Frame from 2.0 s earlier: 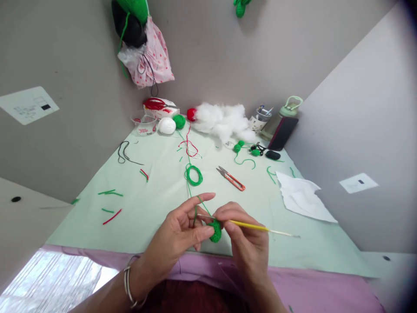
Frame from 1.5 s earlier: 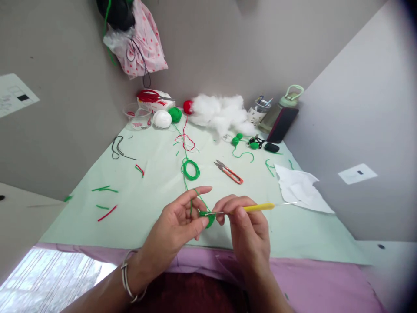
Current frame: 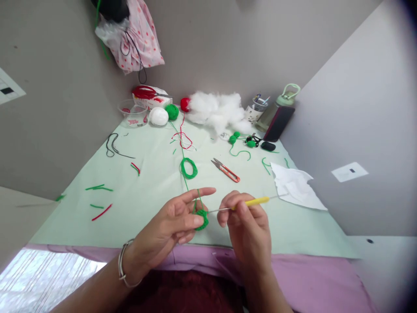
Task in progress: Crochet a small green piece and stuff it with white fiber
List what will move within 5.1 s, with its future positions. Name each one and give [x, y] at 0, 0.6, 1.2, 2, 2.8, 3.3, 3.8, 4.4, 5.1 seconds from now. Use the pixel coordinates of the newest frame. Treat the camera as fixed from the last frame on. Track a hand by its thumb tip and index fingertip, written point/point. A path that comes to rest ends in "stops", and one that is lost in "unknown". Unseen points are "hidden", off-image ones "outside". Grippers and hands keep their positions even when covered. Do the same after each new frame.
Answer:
yellow-handled crochet hook: [251, 203] [233, 245] [241, 211] [243, 234] [245, 202] [253, 209] [250, 239] [254, 227] [252, 208]
small green crochet piece: [201, 220] [202, 218] [204, 213] [204, 211] [202, 214] [199, 212] stops
left hand: [210, 217]/[214, 190] [206, 200]/[206, 185] [208, 206]/[208, 182] [213, 211]/[201, 177] [206, 212]/[204, 181] [203, 209]/[202, 182] [205, 207]/[204, 183] [205, 204]/[209, 187] [201, 209]/[205, 190]
right hand: [238, 202]/[228, 209] [214, 214]/[205, 206] [221, 204]/[210, 206] [217, 212]/[207, 208] [229, 199]/[221, 204] [233, 203]/[222, 211] [219, 219]/[211, 215] [222, 214]/[214, 208] [230, 206]/[217, 209]

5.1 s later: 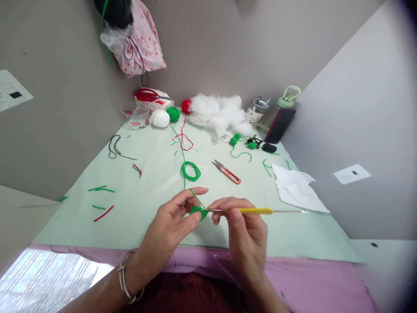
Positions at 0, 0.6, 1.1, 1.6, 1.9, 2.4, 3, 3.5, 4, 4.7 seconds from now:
yellow-handled crochet hook: [252, 210] [260, 227] [260, 228] [246, 203] [250, 233] [249, 218] [244, 220] [258, 218] [258, 222] [252, 216]
small green crochet piece: [199, 212] [198, 211] [199, 211] [204, 217] [198, 212] [206, 219] [210, 222] [203, 215] [204, 220] [212, 220]
left hand: [202, 211]/[206, 192] [204, 205]/[206, 188] [207, 205]/[210, 191] [204, 209]/[209, 194] [203, 212]/[202, 189] [208, 212]/[208, 190] [210, 214]/[212, 194] [207, 215]/[207, 195] [206, 211]/[208, 190] [211, 212]/[215, 192]
right hand: [231, 208]/[218, 211] [230, 215]/[219, 211] [227, 216]/[217, 211] [233, 201]/[222, 207] [222, 219]/[209, 216] [226, 212]/[216, 213] [224, 212]/[215, 212] [231, 214]/[218, 214] [231, 215]/[219, 215] [227, 207]/[218, 208]

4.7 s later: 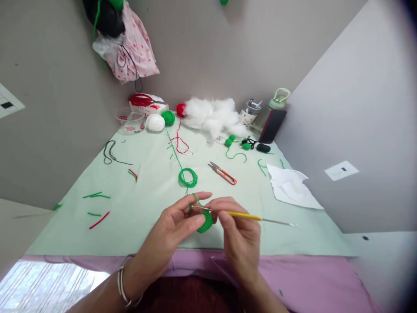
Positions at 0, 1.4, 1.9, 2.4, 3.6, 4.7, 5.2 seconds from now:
yellow-handled crochet hook: [244, 216] [214, 260] [245, 211] [233, 265] [247, 240] [232, 263] [242, 225]
small green crochet piece: [206, 222] [197, 215] [203, 222] [194, 215] [195, 219] [195, 218] [198, 223]
coil of green yarn: [188, 177] [188, 177] [188, 177] [188, 177] [185, 179] [179, 179] [179, 179]
left hand: [205, 213]/[209, 194] [202, 211]/[202, 190] [200, 215]/[206, 197] [198, 213]/[197, 192] [196, 211]/[199, 194] [198, 214]/[195, 189] [198, 214]/[201, 193]
right hand: [220, 208]/[211, 209] [206, 227]/[195, 218] [224, 208]/[215, 210] [207, 230]/[195, 224] [220, 225]/[208, 218] [208, 231]/[195, 223] [219, 217]/[207, 217]

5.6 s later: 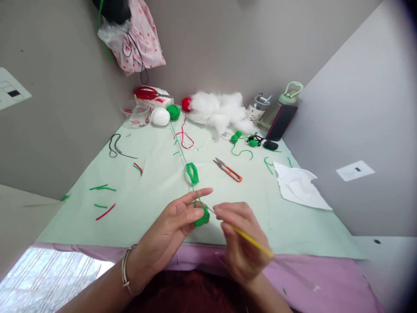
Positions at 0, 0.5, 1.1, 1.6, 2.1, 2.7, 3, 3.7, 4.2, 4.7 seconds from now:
yellow-handled crochet hook: [253, 242] [260, 230] [248, 253] [264, 235] [254, 205] [266, 233] [254, 235] [250, 202] [256, 241] [259, 219]
coil of green yarn: [192, 174] [187, 173] [187, 173] [187, 173] [187, 173] [191, 177] [184, 180] stops
left hand: [208, 207]/[212, 189] [208, 208]/[206, 194] [211, 209]/[202, 179] [210, 207]/[199, 176] [209, 210]/[201, 178] [210, 207]/[209, 186] [214, 213]/[207, 181] [208, 210]/[211, 190] [202, 210]/[205, 192] [205, 205]/[208, 186]
right hand: [220, 222]/[211, 213] [231, 219]/[218, 215] [220, 225]/[211, 216] [237, 222]/[222, 217] [240, 205]/[227, 209] [233, 221]/[221, 215] [220, 218]/[211, 212] [237, 199]/[225, 205] [228, 224]/[212, 220] [233, 213]/[221, 214]

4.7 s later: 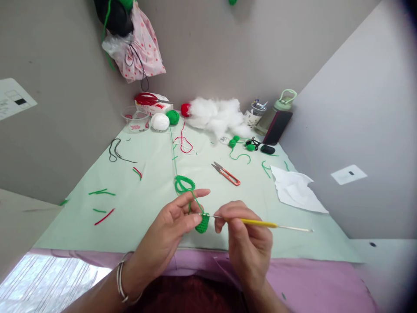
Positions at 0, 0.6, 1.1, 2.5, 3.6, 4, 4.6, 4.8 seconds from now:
yellow-handled crochet hook: [255, 223] [250, 216] [248, 211] [228, 267] [245, 215] [250, 208] [262, 220] [250, 223]
coil of green yarn: [184, 184] [186, 185] [185, 185] [181, 192] stops
left hand: [204, 209]/[207, 190] [207, 212]/[209, 191] [207, 214]/[206, 188] [207, 216]/[203, 192] [207, 212]/[209, 193] [204, 214]/[207, 194] [207, 211]/[209, 193] [212, 216]/[210, 192]
right hand: [230, 217]/[219, 217] [228, 214]/[219, 214] [230, 209]/[217, 211] [211, 232]/[199, 225] [223, 208]/[213, 208] [235, 207]/[221, 211] [238, 215]/[224, 215] [223, 215]/[212, 213]

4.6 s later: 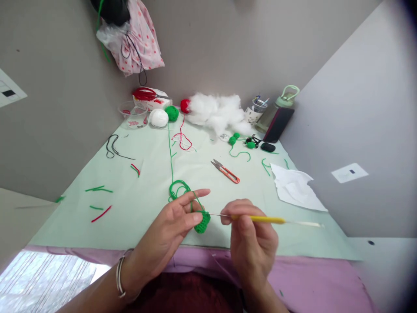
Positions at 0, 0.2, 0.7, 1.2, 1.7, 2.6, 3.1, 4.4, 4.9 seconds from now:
yellow-handled crochet hook: [262, 219] [250, 222] [248, 217] [253, 211] [229, 267] [243, 214] [251, 220] [249, 208] [232, 259]
right hand: [238, 214]/[223, 213] [221, 214]/[210, 212] [228, 210]/[217, 210] [233, 209]/[220, 212] [213, 228]/[202, 223] [222, 206]/[213, 206] [228, 215]/[213, 213] [227, 205]/[216, 205] [213, 225]/[201, 218]

